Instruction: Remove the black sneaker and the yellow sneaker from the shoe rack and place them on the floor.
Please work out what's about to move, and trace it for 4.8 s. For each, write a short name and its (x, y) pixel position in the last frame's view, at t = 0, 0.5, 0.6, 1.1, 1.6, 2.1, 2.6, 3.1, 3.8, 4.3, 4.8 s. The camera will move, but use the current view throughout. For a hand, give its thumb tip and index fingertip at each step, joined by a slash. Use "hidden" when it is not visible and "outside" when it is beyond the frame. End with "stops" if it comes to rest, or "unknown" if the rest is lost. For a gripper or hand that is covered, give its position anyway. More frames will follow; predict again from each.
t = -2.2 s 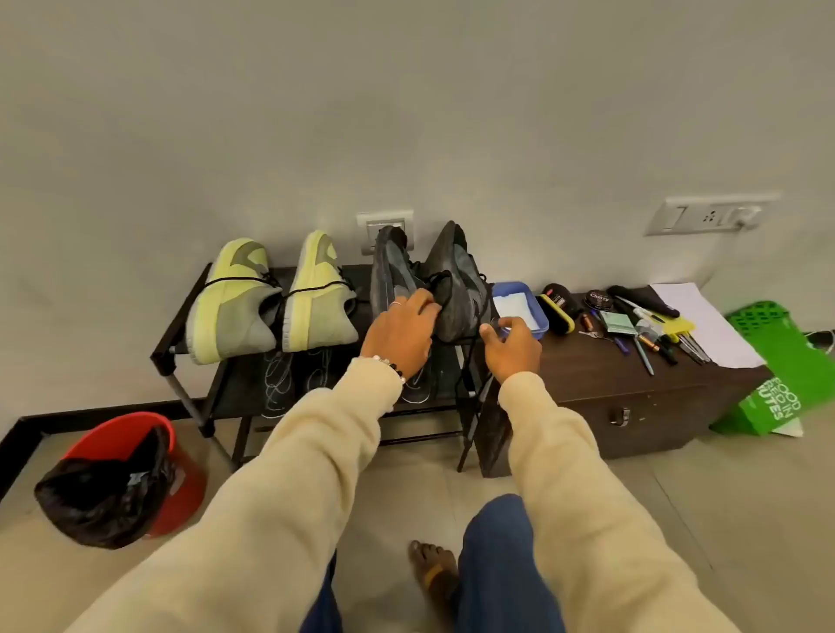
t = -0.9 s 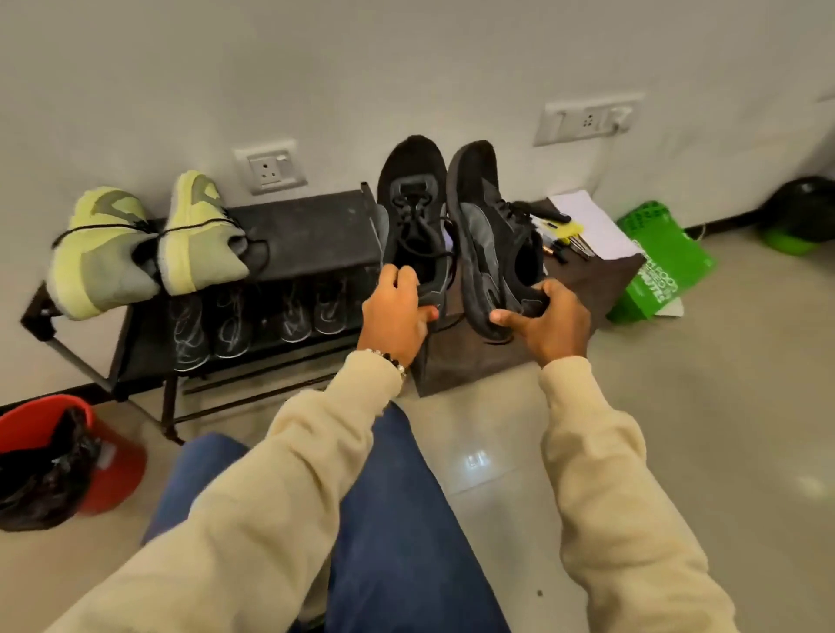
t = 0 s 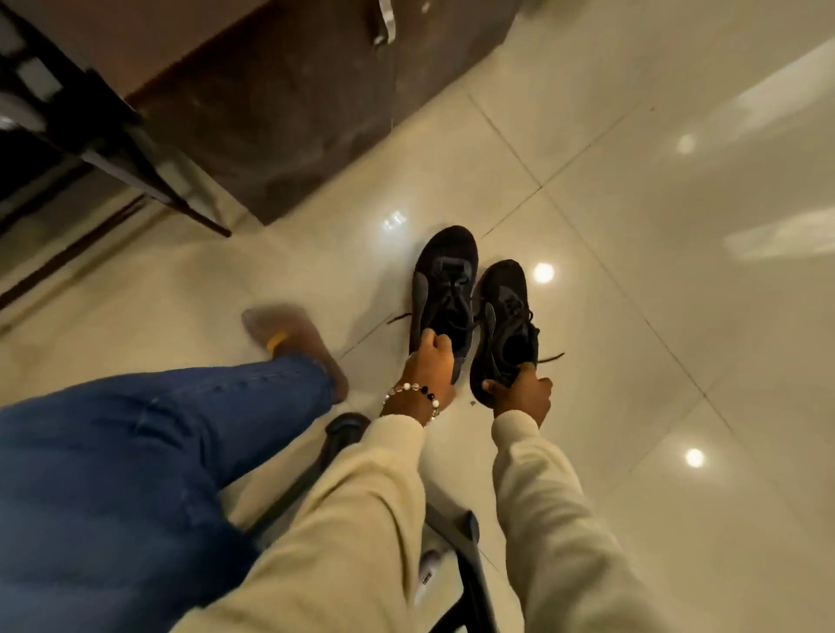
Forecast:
black sneaker: (445, 294) (442, 316) (442, 319) (412, 425) hidden hidden hidden hidden hidden hidden hidden
black sneaker: (505, 326) (494, 339) (494, 340) (517, 383) hidden hidden hidden hidden hidden hidden hidden
left hand: (444, 379)/(442, 346) (438, 393)/(433, 374) (434, 386)/(428, 368) (335, 259)/(335, 243) unknown
right hand: (490, 386)/(512, 378) (480, 403)/(496, 401) (478, 393)/(493, 388) (395, 296)/(385, 289) outside unknown

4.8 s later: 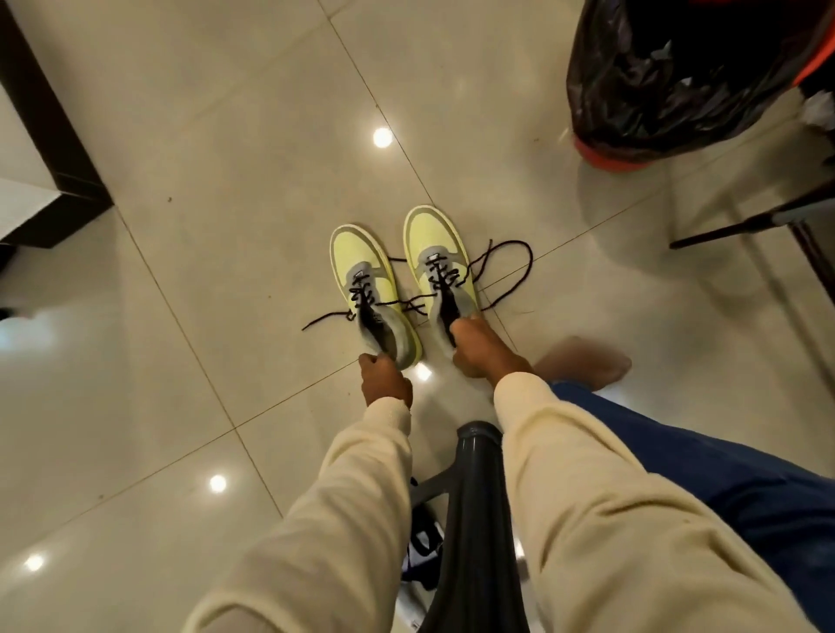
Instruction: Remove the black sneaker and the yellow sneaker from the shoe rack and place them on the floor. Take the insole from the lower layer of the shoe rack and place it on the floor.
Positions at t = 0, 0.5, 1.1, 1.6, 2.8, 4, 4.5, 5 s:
black insole with white scribbles: outside outside outside outside outside outside (787, 624) outside
black insole with white scribbles: outside outside outside outside outside outside (738, 524) (705, 517)
left hand: (390, 375)/(385, 363) (453, 287)/(461, 277) outside outside outside outside (685, 546)/(682, 521) (773, 556)/(754, 524)
right hand: (457, 350)/(459, 329) (528, 296)/(530, 287) outside outside outside outside (663, 584)/(660, 577) (764, 605)/(761, 596)

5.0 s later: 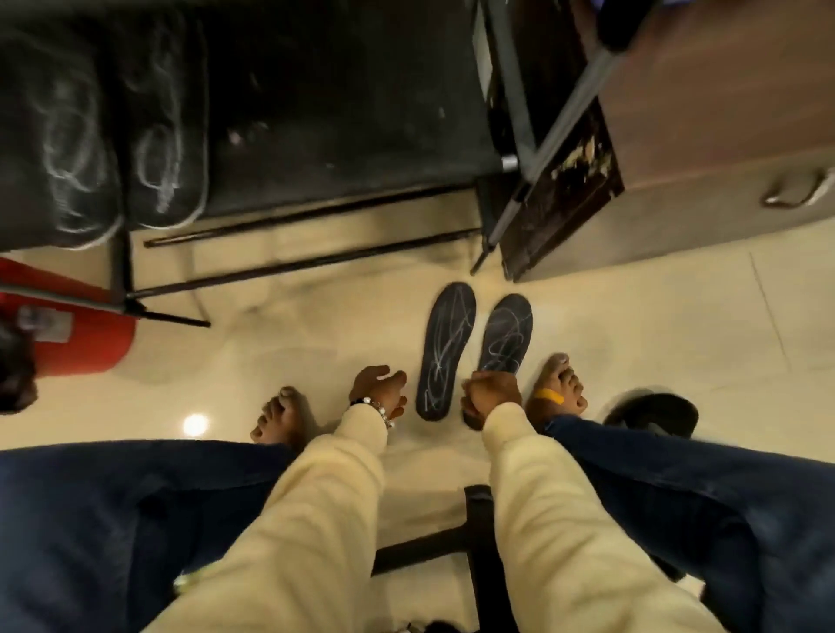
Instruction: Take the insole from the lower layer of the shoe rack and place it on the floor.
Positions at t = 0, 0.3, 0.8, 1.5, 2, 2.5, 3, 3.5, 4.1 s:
black insole with white loops: (68, 141) (68, 141) (69, 153) (68, 237) (13, 403) outside outside (184, 434) (164, 437)
black insole with white loops: (166, 124) (166, 124) (161, 141) (192, 220) (225, 392) outside (54, 370) (221, 391) (209, 401)
left hand: (404, 375)/(394, 370) (238, 302)/(265, 289) (43, 202)/(72, 235) (87, 358)/(106, 325) outside/(41, 557) outside (73, 532)/(42, 493) (207, 470)/(223, 462) (182, 481)/(195, 468)
right hand: (462, 385)/(458, 382) (355, 287)/(350, 294) (148, 183)/(198, 193) (237, 346)/(219, 336) (330, 620)/(309, 583) outside (190, 389)/(172, 385) (283, 419)/(271, 415) (267, 416)/(269, 416)

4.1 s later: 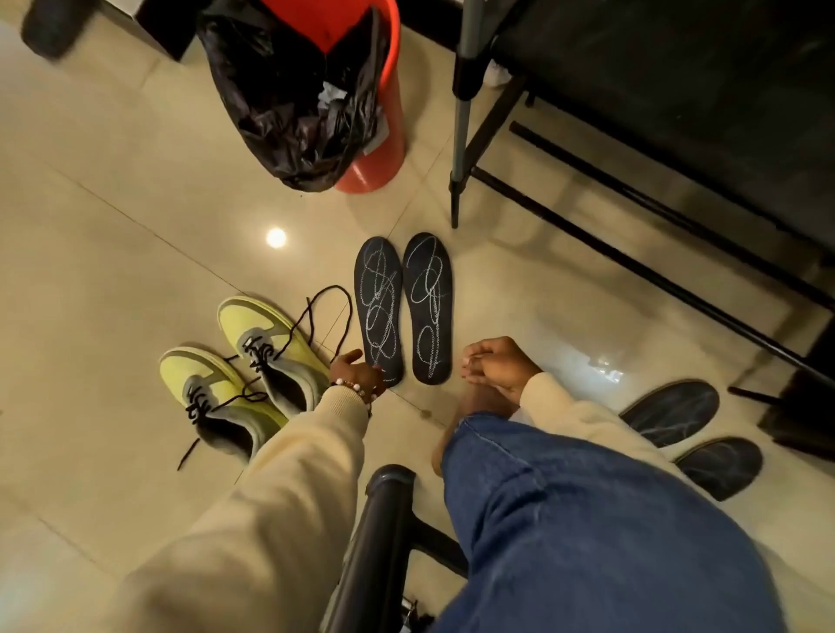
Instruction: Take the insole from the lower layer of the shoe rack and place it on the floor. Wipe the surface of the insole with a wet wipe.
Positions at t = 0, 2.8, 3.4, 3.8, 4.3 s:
left hand: (366, 359)/(383, 357) outside outside outside unknown
right hand: (470, 367)/(466, 364) outside unknown

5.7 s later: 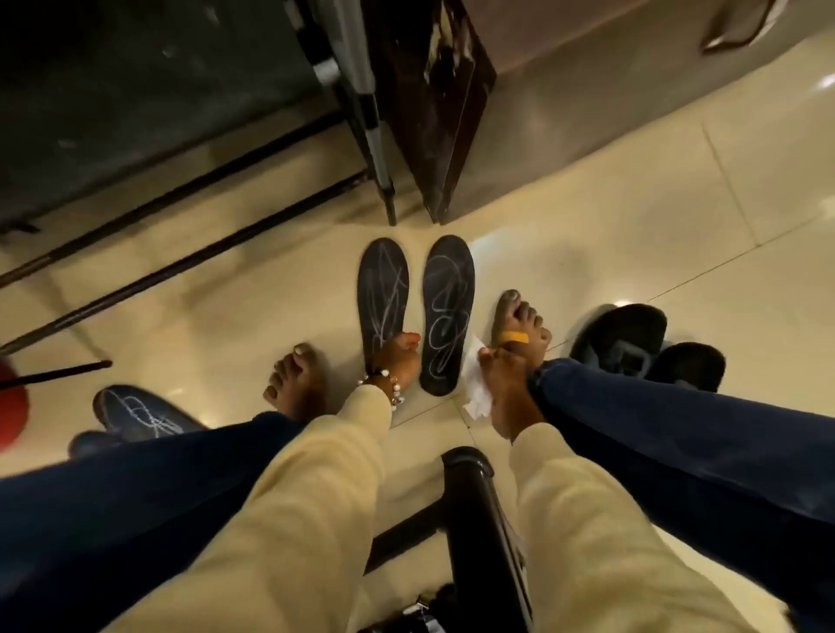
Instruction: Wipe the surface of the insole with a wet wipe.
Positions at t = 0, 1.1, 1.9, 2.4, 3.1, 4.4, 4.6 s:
black insole with white scribbles: (446, 315) (494, 308) outside outside outside outside outside
white wet wipe: (476, 381) (536, 349) (814, 55) (699, 36) (655, 105) (581, 132) (618, 101)
left hand: (415, 352)/(419, 339) (451, 343)/(473, 335) (487, 27)/outside outside (495, 64)/(498, 14) (497, 72)/(512, 15) (498, 74)/(510, 16)
right hand: (475, 360)/(475, 358) (559, 311)/(548, 315) outside (657, 28)/(636, 4) (642, 107)/(622, 90) (572, 131)/(549, 106) (605, 91)/(584, 69)

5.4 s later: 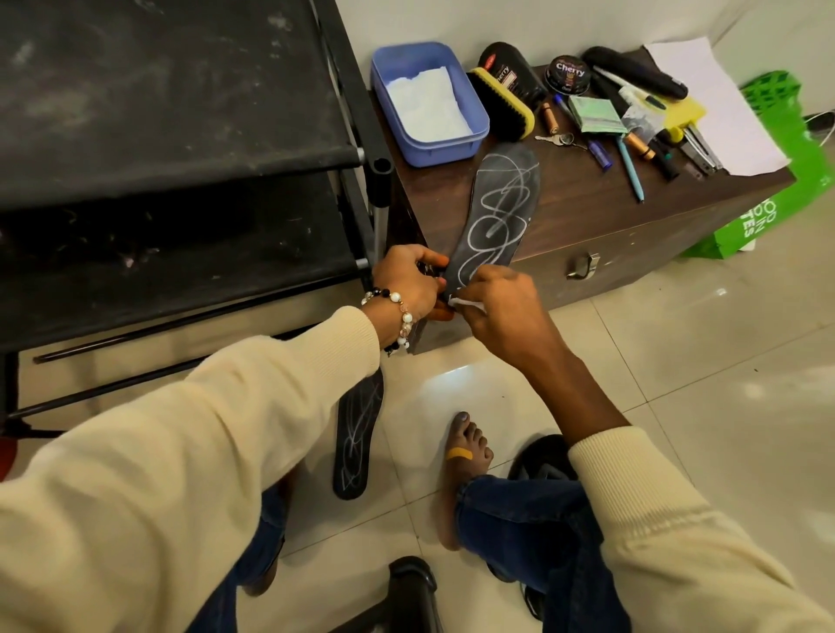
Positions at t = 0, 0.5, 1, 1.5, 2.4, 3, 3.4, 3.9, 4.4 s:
black insole with white scribbles: (496, 222) (496, 223) (506, 225) (513, 218) (511, 208) stops
white wet wipe: (466, 303) (487, 293) (467, 288) (465, 279) (475, 240) (451, 242) (467, 236) (453, 244) (470, 244)
left hand: (440, 283)/(446, 264) (439, 279)/(447, 261) (436, 276)/(446, 261) (435, 276)/(442, 265) (468, 275)/(438, 241) (466, 270)/(436, 241) stops
right hand: (460, 302)/(452, 287) (479, 291)/(474, 277) (459, 281)/(452, 272) (456, 271)/(450, 267) (472, 239)/(466, 238) (462, 251)/(447, 242) (466, 243)/(469, 236) (454, 259)/(436, 245) (465, 255)/(453, 242)

